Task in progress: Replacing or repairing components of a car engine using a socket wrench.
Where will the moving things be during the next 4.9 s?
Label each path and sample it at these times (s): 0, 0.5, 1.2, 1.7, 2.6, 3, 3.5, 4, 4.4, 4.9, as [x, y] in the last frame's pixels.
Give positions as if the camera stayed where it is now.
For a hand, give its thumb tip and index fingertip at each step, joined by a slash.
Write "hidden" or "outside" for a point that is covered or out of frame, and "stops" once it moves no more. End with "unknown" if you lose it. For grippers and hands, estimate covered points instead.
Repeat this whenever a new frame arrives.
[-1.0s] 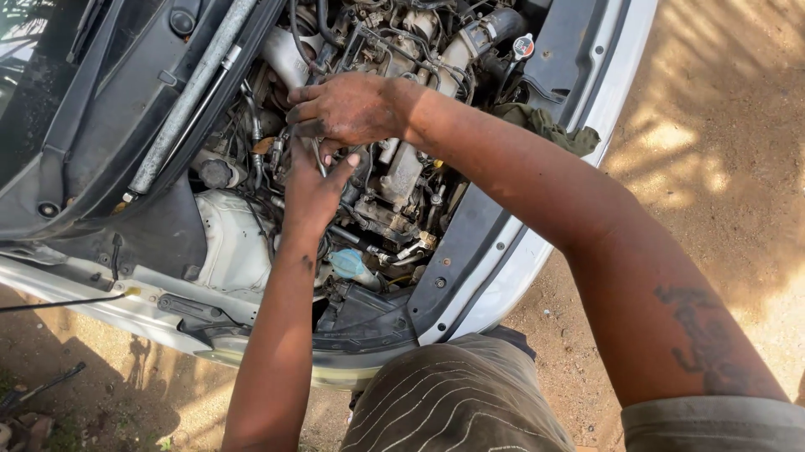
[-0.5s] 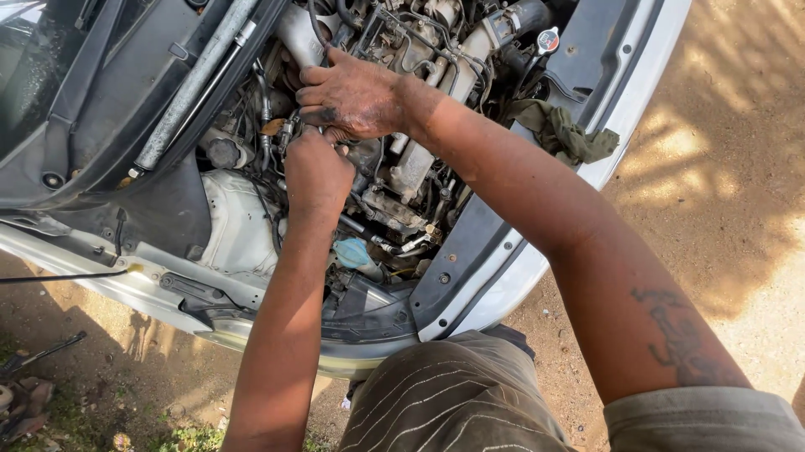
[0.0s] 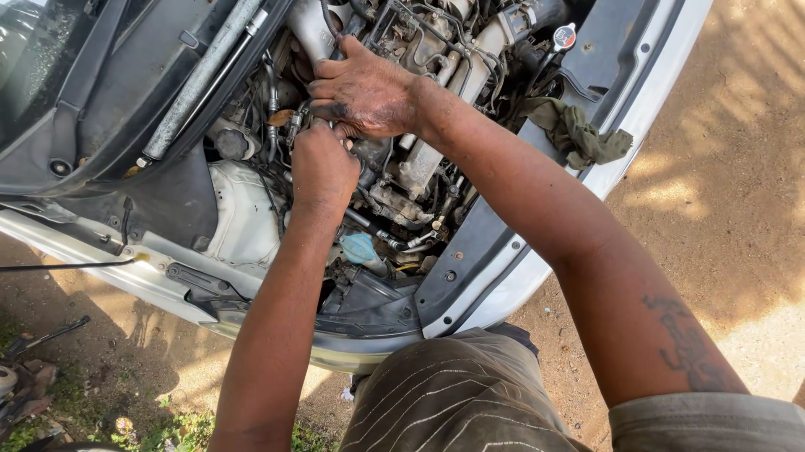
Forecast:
metal socket wrench: [331, 126] [325, 150] [279, 193] [286, 216] [295, 203] [295, 169] [299, 167] [305, 169] [304, 198] [227, 219]
left hand: [347, 141]/[339, 141] [337, 152]/[342, 139] [330, 188]/[334, 183] [326, 209]/[329, 206] [285, 209]/[279, 186] [315, 192]/[303, 195] [307, 180]/[299, 190] [315, 182]/[307, 187] [321, 220]/[298, 196] [303, 218]/[302, 208]
right hand: [339, 150]/[331, 111] [344, 146]/[307, 122] [301, 185]/[277, 164] [300, 208]/[284, 193] [311, 194]/[307, 176] [313, 192]/[317, 182] [312, 181]/[319, 177] [316, 184]/[324, 179] [310, 202]/[319, 185] [235, 220]/[225, 206]

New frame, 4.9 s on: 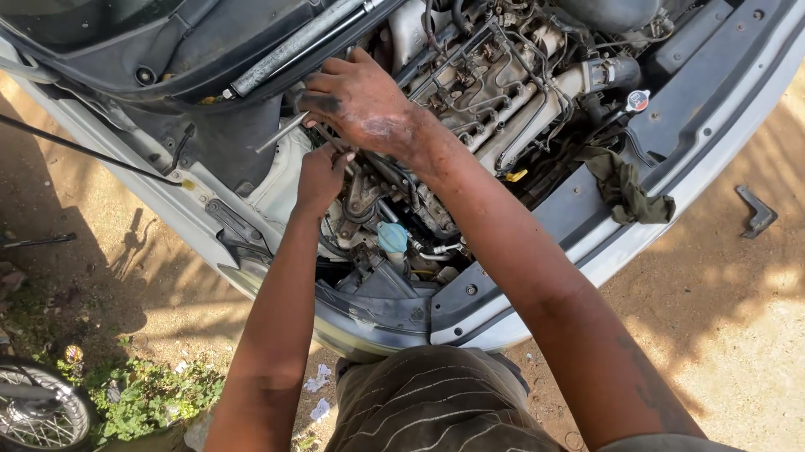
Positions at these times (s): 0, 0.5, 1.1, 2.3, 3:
metal socket wrench: [291, 127] [311, 132] [313, 170] [293, 157] hidden
left hand: [353, 157]/[354, 148] [355, 144]/[355, 137] [345, 153]/[342, 150] [340, 145]/[339, 142] [353, 131]/[300, 108]
right hand: [312, 121]/[306, 104] [335, 123]/[322, 109] [342, 151]/[330, 144] [311, 136]/[293, 137] [325, 109]/[303, 92]

